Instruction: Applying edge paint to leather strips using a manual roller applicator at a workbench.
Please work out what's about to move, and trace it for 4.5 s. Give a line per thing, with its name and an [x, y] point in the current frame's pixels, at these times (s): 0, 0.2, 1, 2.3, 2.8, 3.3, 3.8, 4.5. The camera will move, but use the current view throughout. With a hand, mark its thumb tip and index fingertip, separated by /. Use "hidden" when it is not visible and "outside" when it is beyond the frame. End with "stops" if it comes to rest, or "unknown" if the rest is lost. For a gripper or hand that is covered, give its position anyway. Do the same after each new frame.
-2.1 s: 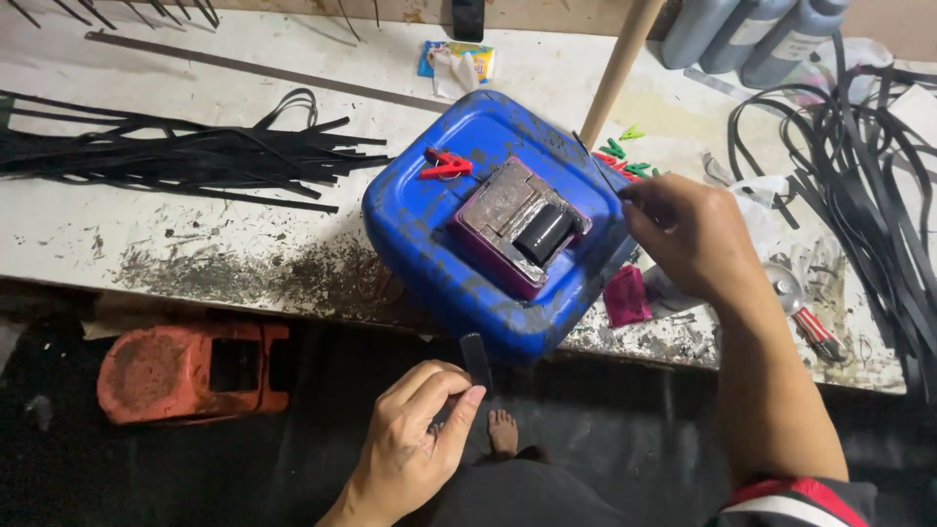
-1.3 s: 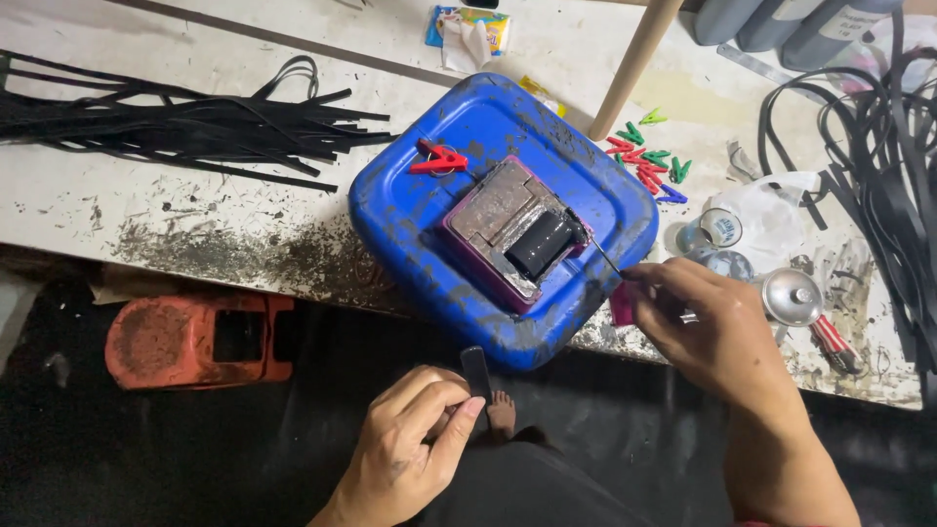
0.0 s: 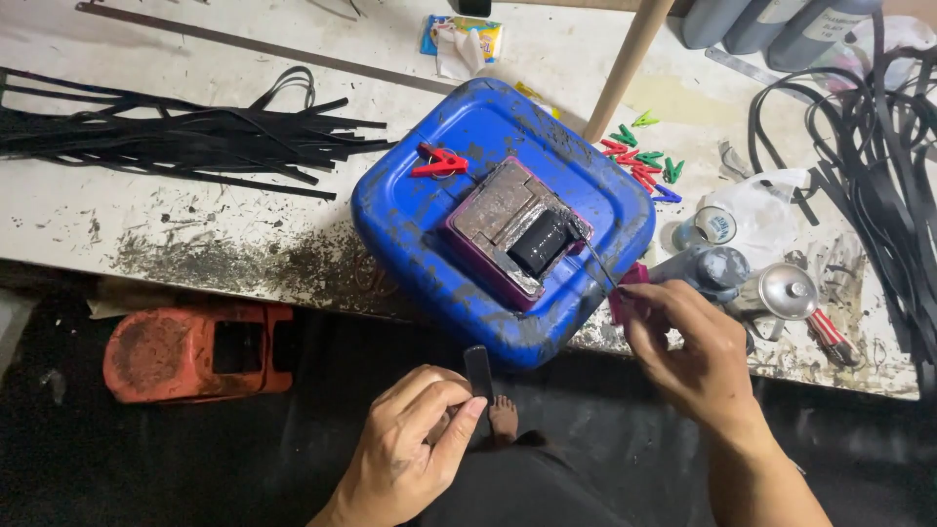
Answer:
thin paint stirring stick: [602, 265] [603, 253] [581, 264] [568, 262] [608, 256] [590, 150] [591, 149] [540, 240]
black leather strip: [479, 379] [478, 379] [478, 382] [478, 388] [470, 392] [465, 398] [460, 407] [383, 436]
left hand: [477, 401]/[469, 411] [479, 402]/[470, 411] [477, 405]/[469, 415] [478, 412]/[468, 423] [471, 416]/[463, 426] [468, 420]/[461, 433] [469, 432]/[461, 442] [386, 480]/[389, 502]
right hand: [626, 311]/[622, 292] [626, 297]/[621, 278] [613, 305]/[608, 288] [601, 301]/[588, 280] [638, 298]/[630, 277] [591, 197]/[603, 184] [588, 183]/[602, 185] [446, 479]/[478, 433]

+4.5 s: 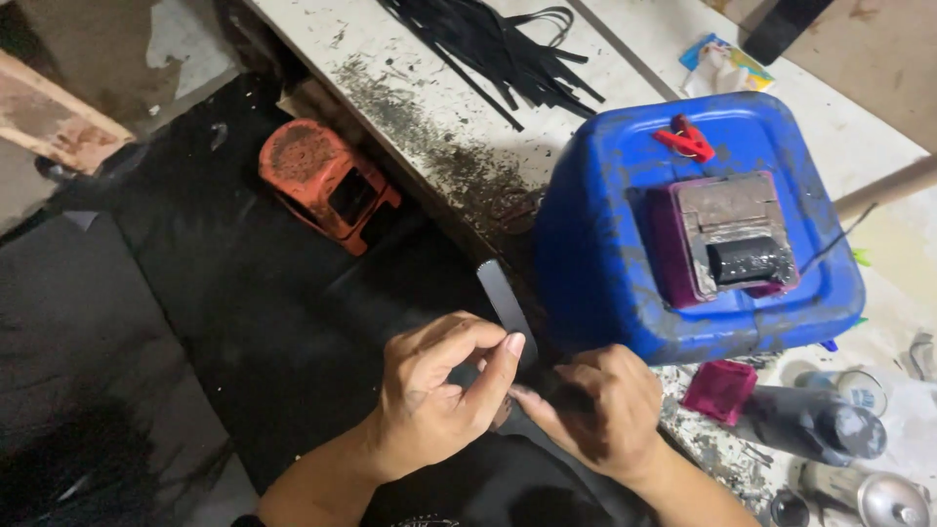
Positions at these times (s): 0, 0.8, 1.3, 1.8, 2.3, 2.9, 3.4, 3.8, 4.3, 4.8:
black leather strip: [511, 315] [300, 409] [248, 513] outside outside outside outside outside outside outside
left hand: [515, 340]/[503, 359] [261, 452]/[265, 492] outside outside outside outside outside outside outside outside
right hand: [516, 391]/[572, 376] [369, 414]/[398, 419] [354, 464]/[371, 475] outside outside outside outside outside outside outside

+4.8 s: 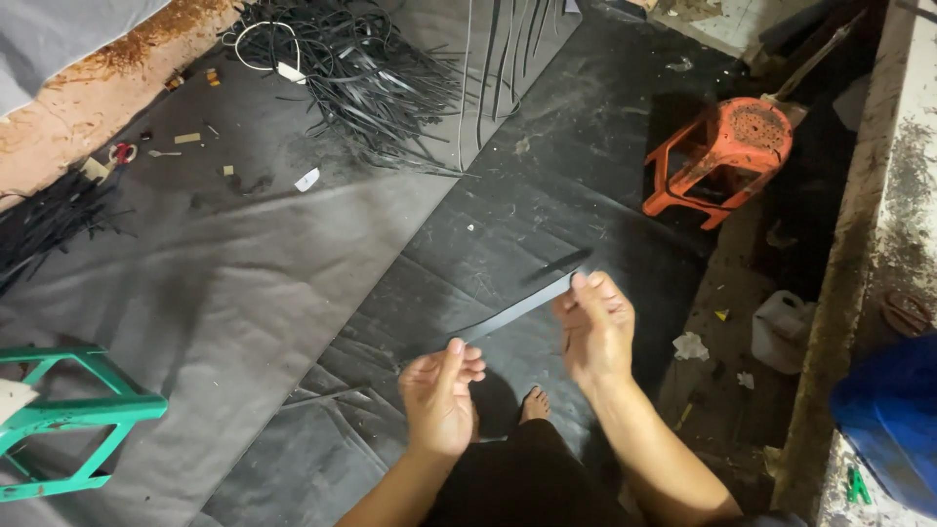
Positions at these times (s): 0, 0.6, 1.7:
black leather strip: [515, 310] [499, 312] [542, 257]
left hand: [457, 345]/[466, 353] [453, 343]/[458, 349] [414, 379]/[420, 401]
right hand: [575, 279]/[584, 305] [538, 298]/[552, 315] [556, 250]/[568, 268]

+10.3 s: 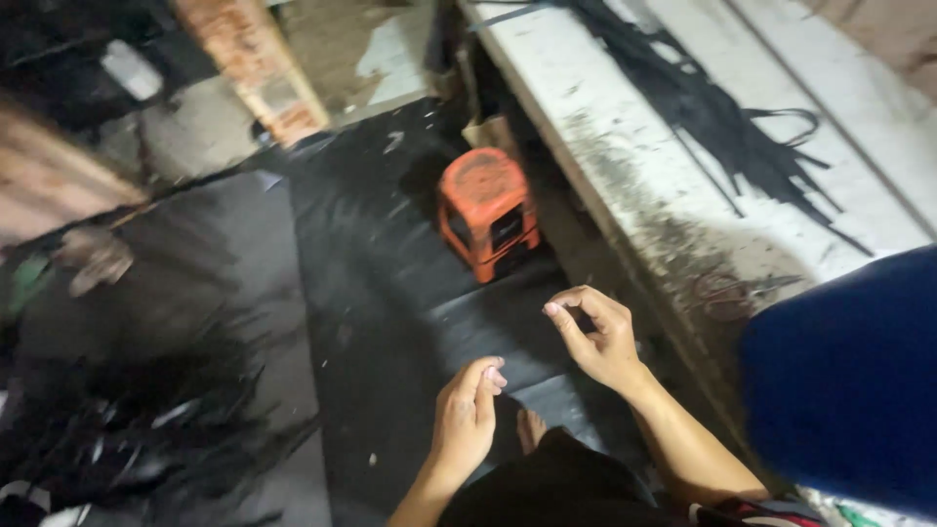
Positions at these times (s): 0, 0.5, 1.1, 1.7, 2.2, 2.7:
black leather strip: hidden hidden hidden [714, 161] [777, 57] outside
left hand: [487, 373]/[501, 364] [603, 222]/[583, 241] [642, 142]/[632, 162] [674, 119]/[671, 124] [776, 44]/[779, 45] outside
right hand: [552, 307]/[553, 312] [674, 182]/[665, 191] [712, 152]/[710, 154] [718, 166]/[720, 170] [789, 70]/[774, 85] [863, 37]/[851, 46]

